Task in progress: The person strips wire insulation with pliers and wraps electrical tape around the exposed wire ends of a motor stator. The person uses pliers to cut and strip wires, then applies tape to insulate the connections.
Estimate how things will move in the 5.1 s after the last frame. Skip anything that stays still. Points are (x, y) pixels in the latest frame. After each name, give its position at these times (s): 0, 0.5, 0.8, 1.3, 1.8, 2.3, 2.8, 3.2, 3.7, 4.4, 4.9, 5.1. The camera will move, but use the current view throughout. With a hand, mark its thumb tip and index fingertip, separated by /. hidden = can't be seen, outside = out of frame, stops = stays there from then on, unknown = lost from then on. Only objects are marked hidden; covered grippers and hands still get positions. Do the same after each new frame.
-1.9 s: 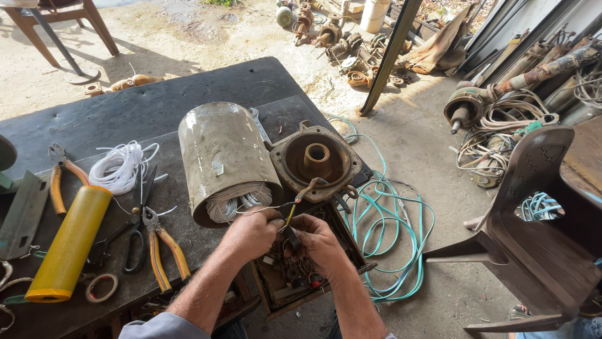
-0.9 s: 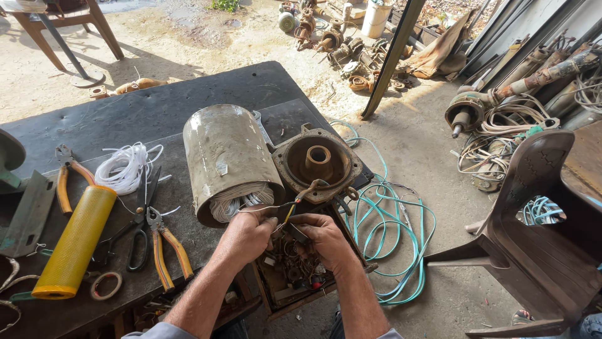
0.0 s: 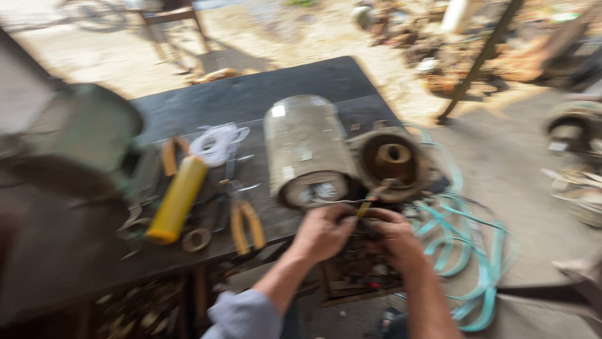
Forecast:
black electrical tape roll: (371, 229) (378, 228) (366, 224) (361, 231) (363, 227) (355, 211) (358, 224) (352, 228) (355, 236) (359, 230) (361, 204) (356, 214)
spliced stator lead wires: (354, 216) (354, 222) (348, 216) (346, 212) (341, 209) (335, 207) (335, 218) (337, 224) (342, 226) (339, 225) (335, 219) (341, 219)
left hand: (355, 219)/(356, 210) (356, 236)/(353, 225) (353, 235)/(350, 230) (356, 233)/(348, 230) (350, 230)/(345, 224) (353, 231)/(348, 226) (343, 232)/(341, 213) (351, 229)/(348, 208) (353, 239)/(360, 220) (354, 225)/(365, 237) (357, 217)/(353, 209) (362, 237)/(342, 193)
right hand: (372, 223)/(362, 212) (379, 222)/(364, 218) (386, 221)/(366, 223) (362, 215)/(360, 233) (369, 245)/(357, 224) (350, 214)/(355, 205) (366, 215)/(357, 208) (369, 227)/(354, 194) (367, 232)/(361, 220) (367, 231)/(363, 222) (371, 220)/(368, 209) (365, 212)/(371, 211)

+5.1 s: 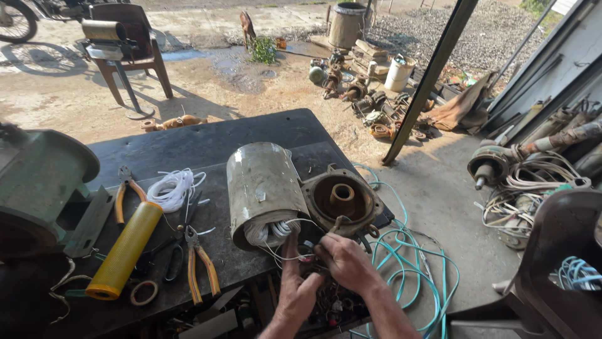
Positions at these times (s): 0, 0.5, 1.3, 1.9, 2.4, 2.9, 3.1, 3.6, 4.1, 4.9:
black electrical tape roll: (309, 252) (312, 277) (306, 257) (318, 278) (310, 252) (310, 269) (310, 273) (323, 269) (305, 267) (308, 252)
left hand: (316, 275)/(296, 233) (312, 274)/(316, 263) (310, 281)/(295, 237) (311, 275)/(320, 278) (303, 270)/(304, 262) (300, 285)/(304, 249) (304, 277)/(308, 257) (312, 265)/(316, 282) (299, 283)/(299, 239) (299, 268)/(294, 243)
right hand: (318, 249)/(323, 249) (322, 264)/(317, 259) (314, 255)/(315, 251) (322, 269)/(315, 261) (316, 265)/(317, 261) (312, 253)/(325, 259) (313, 252)/(322, 257) (321, 275)/(317, 264) (311, 255)/(318, 259) (312, 263)/(318, 261)

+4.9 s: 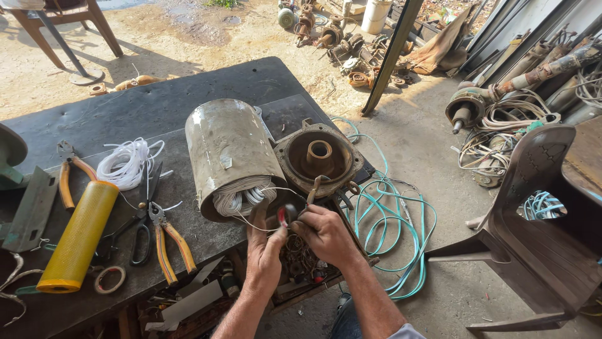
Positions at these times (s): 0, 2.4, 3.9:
black electrical tape roll: (287, 216) hidden (290, 228)
left hand: (279, 232)/(270, 208) (277, 223)/(281, 209) (281, 230)/(291, 246)

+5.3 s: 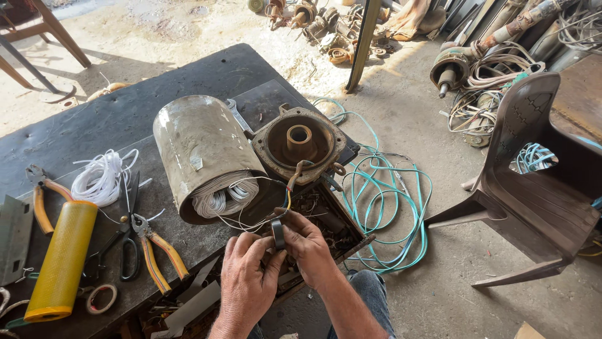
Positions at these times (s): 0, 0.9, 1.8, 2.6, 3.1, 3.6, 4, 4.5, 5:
black electrical tape roll: (278, 234) (284, 233) (274, 221) (285, 224) (290, 222) (294, 219) (274, 193) (281, 216) (276, 193)
spliced stator lead wires: (261, 224) (272, 212) (276, 204) (280, 203) (274, 198) (276, 203) (272, 183) (274, 203) (265, 195)
left hand: (281, 252)/(274, 243) (267, 228)/(270, 216) (274, 226)/(260, 231) (268, 228)/(270, 220) (268, 219)/(264, 216) (276, 216)/(270, 214) (279, 209)/(267, 221) (280, 201)/(270, 221) (277, 214)/(264, 223)
right hand: (283, 226)/(275, 212) (286, 222)/(275, 225) (281, 205)/(276, 209) (299, 224)/(283, 224) (275, 195)/(271, 197) (301, 219)/(292, 212) (275, 193)/(284, 196) (273, 222)/(274, 219) (277, 202)/(275, 193)

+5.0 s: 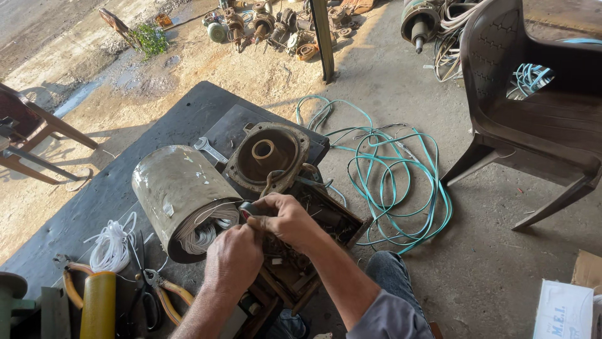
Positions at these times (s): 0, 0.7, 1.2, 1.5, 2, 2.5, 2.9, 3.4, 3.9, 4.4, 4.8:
black electrical tape roll: (248, 212) (267, 234) (278, 228) (260, 221) (270, 234) (274, 233) (261, 220) (261, 227) (273, 236) (286, 224) (326, 239)
spliced stator lead wires: (240, 217) (254, 220) (261, 223) (256, 209) (259, 221) (261, 220) (258, 207) (258, 217) (261, 219) (271, 209) (255, 216)
left hand: (257, 230)/(250, 241) (254, 219)/(256, 239) (261, 230)/(257, 238) (258, 231)/(257, 234) (258, 230)/(256, 240) (260, 229)/(262, 239) (260, 234)/(254, 235) (258, 231)/(254, 236) (261, 230)/(259, 209) (263, 225)/(266, 217) (262, 231)/(252, 213)
right hand: (250, 220)/(249, 211) (272, 214)/(260, 221) (280, 219)/(266, 220) (278, 221)/(268, 224) (267, 202)/(266, 228) (270, 219)/(262, 222) (278, 209)/(267, 219) (265, 204)/(267, 231) (272, 227)/(266, 225) (292, 226)/(281, 231) (326, 230)/(313, 235)

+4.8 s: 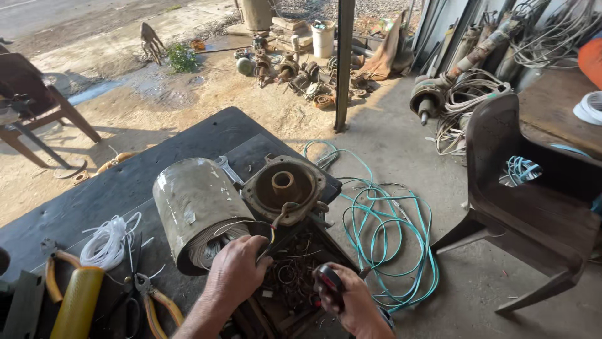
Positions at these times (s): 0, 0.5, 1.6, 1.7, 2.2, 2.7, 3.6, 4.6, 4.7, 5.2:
black electrical tape roll: (328, 281) (315, 306) (288, 321) (288, 324) (292, 333) (290, 336) outside stops
spliced stator lead wires: (266, 243) (266, 235) (259, 254) stops
left hand: (271, 259)/(265, 240) (274, 241)/(265, 243) (268, 328)/(273, 311) (269, 333)/(273, 317) (272, 337)/(268, 329) outside/(269, 333) outside/(278, 336) outside outside outside
right hand: (330, 271)/(317, 273) (313, 293)/(304, 298) (291, 312)/(289, 303) (292, 314)/(289, 305) (293, 327)/(289, 314) (294, 328)/(289, 319) (299, 338)/(294, 327) stops

